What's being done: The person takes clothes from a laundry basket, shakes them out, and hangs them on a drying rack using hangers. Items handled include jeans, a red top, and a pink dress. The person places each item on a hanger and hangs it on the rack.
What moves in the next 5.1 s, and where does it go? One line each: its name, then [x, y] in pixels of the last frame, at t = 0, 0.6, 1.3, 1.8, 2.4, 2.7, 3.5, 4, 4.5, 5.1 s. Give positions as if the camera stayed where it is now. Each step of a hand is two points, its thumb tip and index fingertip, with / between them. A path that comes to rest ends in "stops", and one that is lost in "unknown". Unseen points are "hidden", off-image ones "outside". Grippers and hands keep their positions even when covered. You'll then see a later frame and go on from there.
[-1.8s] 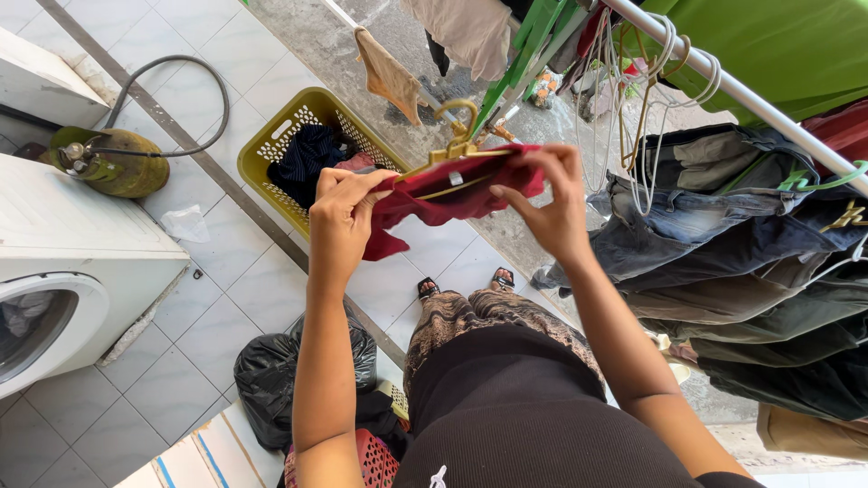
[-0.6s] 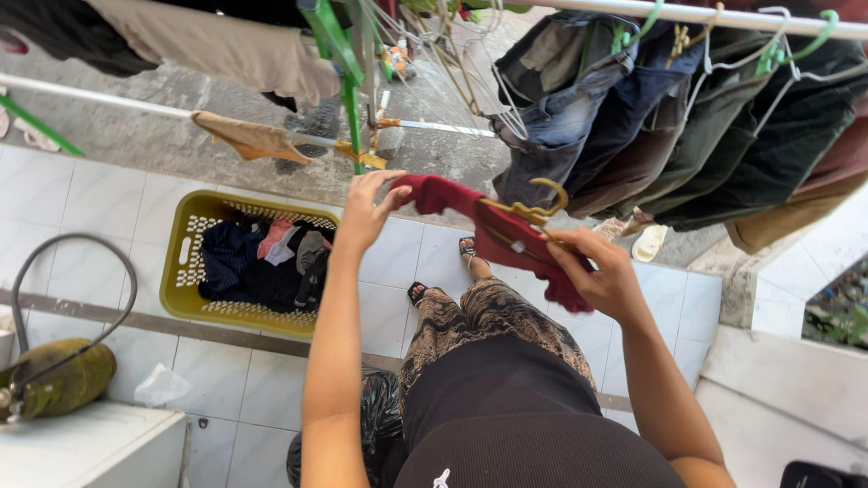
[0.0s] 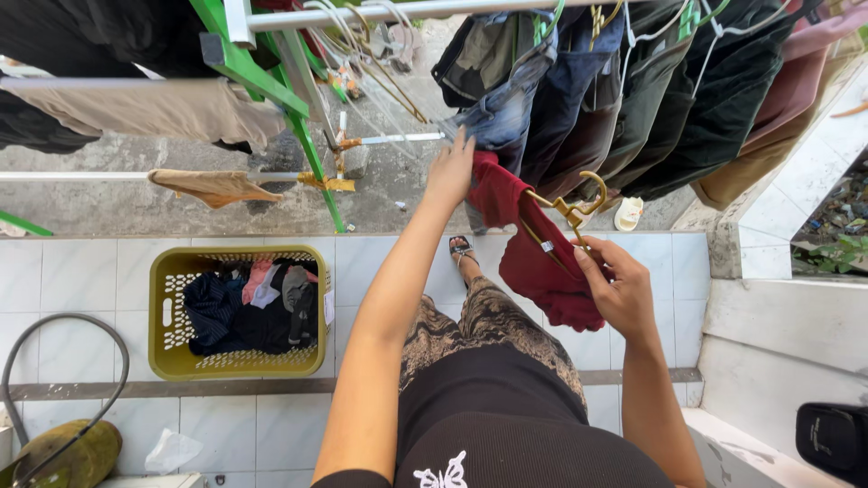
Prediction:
dark red top: [538, 251] [450, 156] [438, 160] [446, 150] [442, 107] [444, 105] [459, 107] [464, 113] [464, 113] hidden
gold plastic hanger: [570, 214] [456, 67] [467, 90] [461, 58] [470, 61] [472, 57] [472, 57] [472, 57] [472, 57] hidden
left hand: [462, 169]/[473, 135] [424, 187]/[426, 152] [398, 203]/[395, 164] [412, 189]/[405, 164] [472, 150]/[431, 111] [480, 134]/[450, 93] [504, 145]/[476, 108] [470, 236]/[458, 208] [291, 340]/[246, 344] [282, 367]/[263, 374]
right hand: [579, 252]/[576, 239] [462, 104]/[457, 102] [469, 117]/[467, 120] [461, 89]/[461, 93] [456, 89]/[462, 89] [512, 109]/[541, 72] [522, 116]/[543, 74] [483, 160]/[486, 130] [280, 311]/[254, 295] [263, 304]/[251, 295]

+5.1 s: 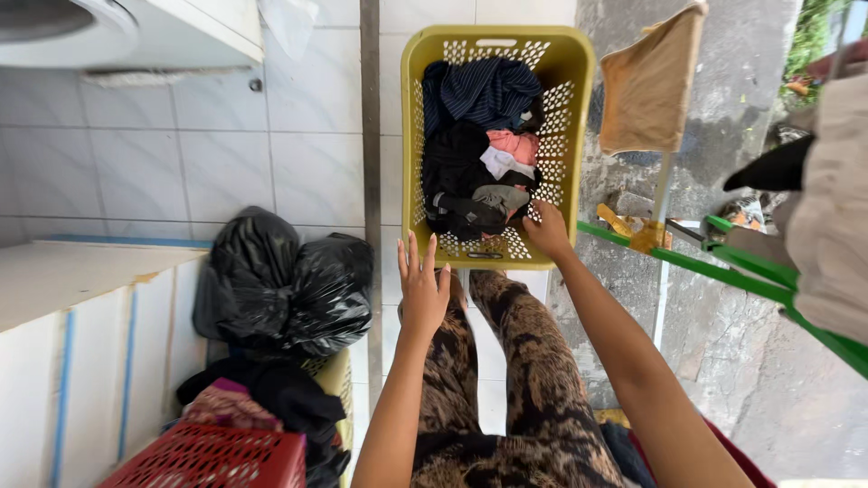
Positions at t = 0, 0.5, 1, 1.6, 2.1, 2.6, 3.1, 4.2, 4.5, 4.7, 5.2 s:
pink dress: [513, 145] [513, 157] [523, 176] [454, 177] [249, 229] [322, 201] [433, 180] [454, 189] [301, 193] [356, 193] [328, 240]
left hand: [446, 267]/[435, 236] [448, 252]/[437, 232] [474, 277]/[462, 262] [413, 251]/[362, 189] [174, 425]/[108, 372] [184, 466]/[125, 411] [436, 472]/[351, 338] [201, 392]/[89, 392] [88, 447]/outside [214, 438]/[123, 417] [71, 423]/[77, 414]
right hand: [518, 211]/[531, 190] [501, 150]/[530, 122] [538, 201]/[547, 170] [541, 299]/[601, 155] [368, 270]/[358, 217] [362, 249]/[373, 220] [447, 225]/[468, 123] [494, 182]/outside [484, 154]/[473, 97] [485, 111]/[456, 37] [474, 140]/[424, 80]

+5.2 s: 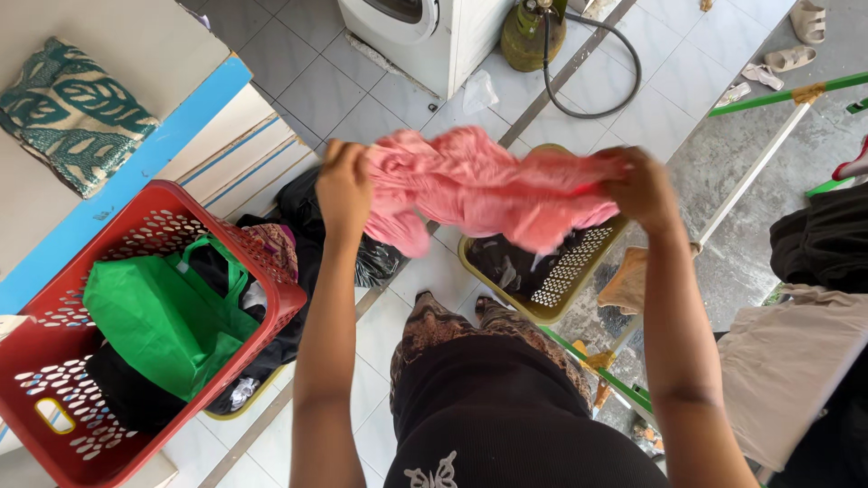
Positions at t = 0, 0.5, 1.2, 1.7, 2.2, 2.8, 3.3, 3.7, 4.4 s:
pink dress: [481, 190] [525, 173] [500, 199] [481, 179] [484, 145] [534, 206] [476, 231] [560, 213] [478, 229]
left hand: [368, 154]/[368, 154] [444, 172]/[405, 152] [410, 178]/[424, 159] [364, 145]/[372, 135] [375, 100]/[350, 63] [463, 171]/[469, 151] [492, 261]/[505, 243] [479, 295]/[465, 275] [416, 223]/[416, 192]
right hand: [605, 177]/[605, 145] [630, 142]/[629, 128] [609, 183]/[611, 165] [621, 155]/[616, 126] [614, 144]/[599, 125] [642, 232]/[633, 213] [545, 206]/[547, 188] [588, 182]/[591, 173] [567, 227]/[572, 197]

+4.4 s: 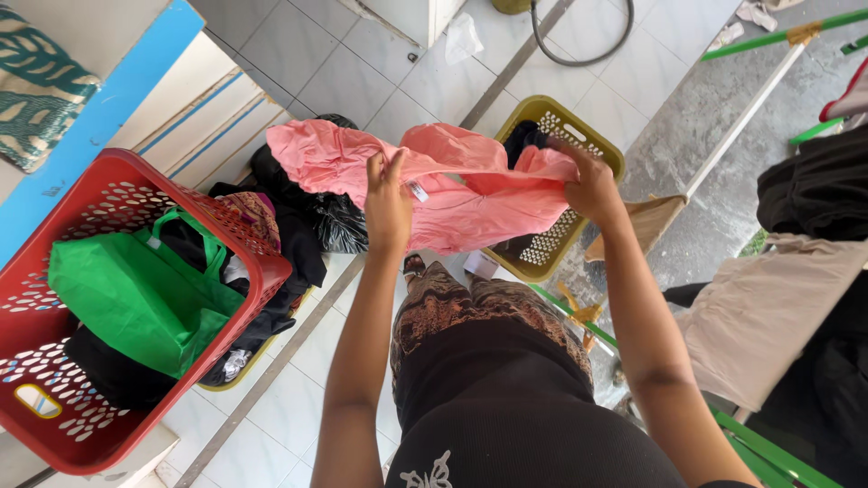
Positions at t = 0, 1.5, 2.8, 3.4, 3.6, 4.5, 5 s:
pink dress: [468, 190] [545, 7] [484, 234] [527, 153] [545, 199] [535, 405] [527, 484]
left hand: [401, 186]/[400, 151] [345, 112]/[349, 36] [384, 140]/[399, 139] [433, 139]/[432, 128] [480, 134]/[479, 122] [541, 366]/[551, 339] [516, 434]/[549, 438]
right hand: [560, 184]/[566, 151] [759, 91]/outside [583, 158]/[562, 142] [565, 206]/[570, 200] [612, 239]/[622, 246] [556, 398]/[557, 393] outside

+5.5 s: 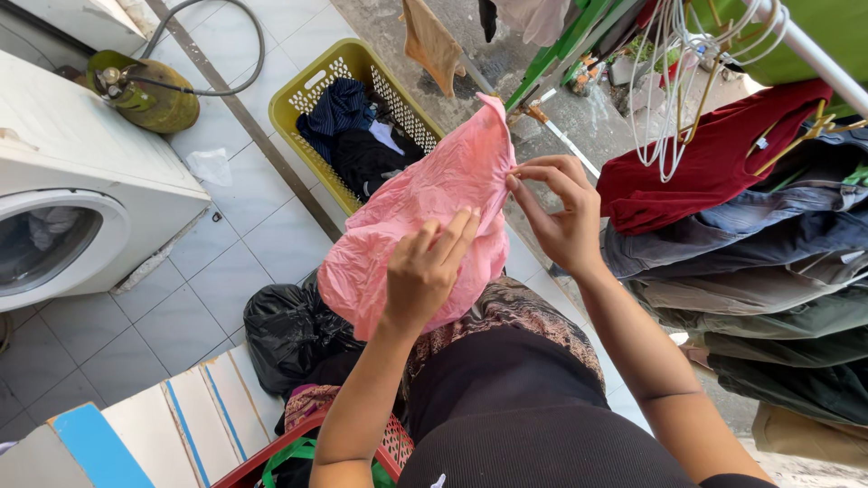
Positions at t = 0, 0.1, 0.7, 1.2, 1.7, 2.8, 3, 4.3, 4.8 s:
pink dress: [427, 217] [428, 210] [455, 233] [504, 219] [480, 137] [557, 203] [542, 187] [536, 176] [497, 169]
gold plastic hanger: [705, 88] [705, 88] [705, 88] [705, 88] [705, 88] [705, 88] [705, 88] [747, 161] [647, 154]
left hand: [455, 239]/[472, 212] [450, 243]/[465, 216] [402, 227]/[422, 228] [487, 194]/[490, 179] [450, 176]/[454, 149] [483, 175]/[490, 167] [486, 136]/[489, 127] [521, 142]/[523, 131] [504, 137]/[507, 127]
right hand: [515, 183]/[520, 174] [514, 165]/[521, 158] [511, 226]/[489, 225] [514, 283]/[507, 259] [478, 253]/[480, 236] [604, 179]/[604, 172] [628, 158]/[634, 151] [672, 210]/[697, 203] [688, 163]/[655, 164]

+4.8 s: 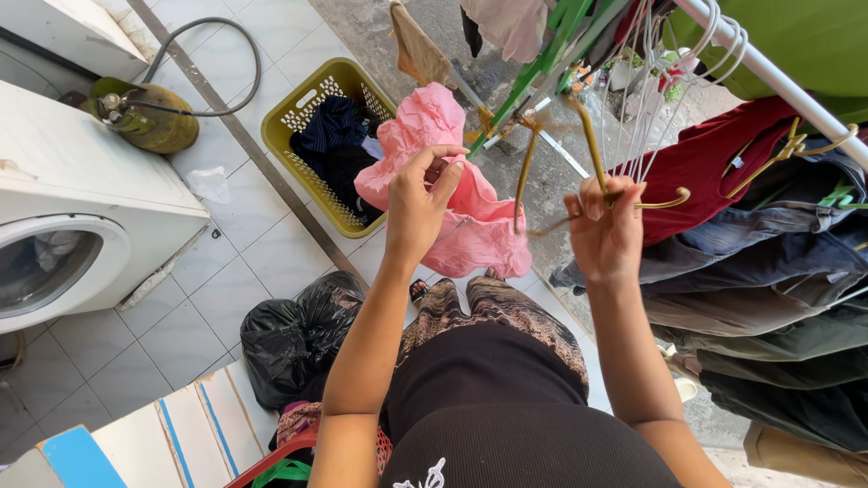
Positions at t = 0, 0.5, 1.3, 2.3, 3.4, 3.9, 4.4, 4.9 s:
pink dress: [454, 197] [462, 224] [503, 225] [472, 226] [492, 253] [558, 299] [580, 293] [600, 259]
gold plastic hanger: [597, 183] [511, 193] [523, 182] [447, 174] [559, 253] [615, 306] [649, 306] [664, 246]
bunch of white wire hangers: [640, 102] [640, 102] [640, 102] [640, 102] [640, 102] [640, 102] [672, 91] [627, 62]
left hand: [459, 166]/[463, 155] [416, 168]/[417, 151] [452, 193]/[451, 162] [406, 183]/[412, 165] [475, 180]/[478, 159] [558, 204]/[583, 182] [663, 174]/[670, 140] [563, 130]/[590, 118]
right hand: [644, 189]/[611, 190] [526, 182]/[518, 185] [518, 181]/[513, 174] [552, 196]/[556, 178] [545, 284]/[553, 275] [589, 331]/[598, 321] [624, 331]/[631, 321] [636, 269]/[645, 260]

